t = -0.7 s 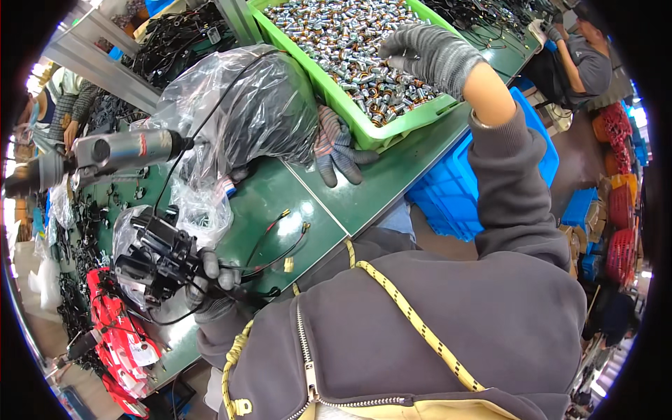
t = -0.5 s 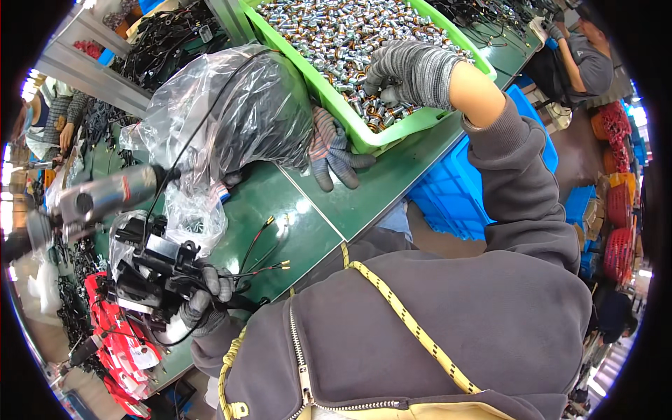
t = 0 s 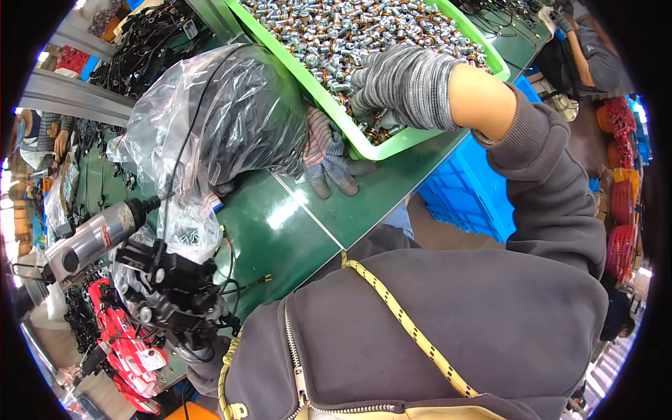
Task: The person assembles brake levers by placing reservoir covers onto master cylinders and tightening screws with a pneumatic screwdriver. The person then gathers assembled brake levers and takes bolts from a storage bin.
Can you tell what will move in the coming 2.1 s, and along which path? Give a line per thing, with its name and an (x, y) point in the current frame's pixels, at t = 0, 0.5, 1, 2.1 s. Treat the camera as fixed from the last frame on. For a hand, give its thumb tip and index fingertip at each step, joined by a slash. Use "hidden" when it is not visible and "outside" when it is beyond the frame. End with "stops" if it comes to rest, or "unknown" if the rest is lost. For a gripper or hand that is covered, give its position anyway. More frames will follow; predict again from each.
bunch of black brake lever assemblies with wires: (176, 294) (217, 261) (236, 253) (237, 245)
silver bolt with copper washers: hidden (330, 129) (231, 229) hidden
left hand: (198, 300)/(185, 263) (244, 288)/(236, 259) (250, 283)/(244, 255) (240, 277)/(233, 250)
right hand: (388, 127)/(366, 123) (342, 148)/(301, 120) (238, 226)/(215, 216) (253, 231)/(273, 212)

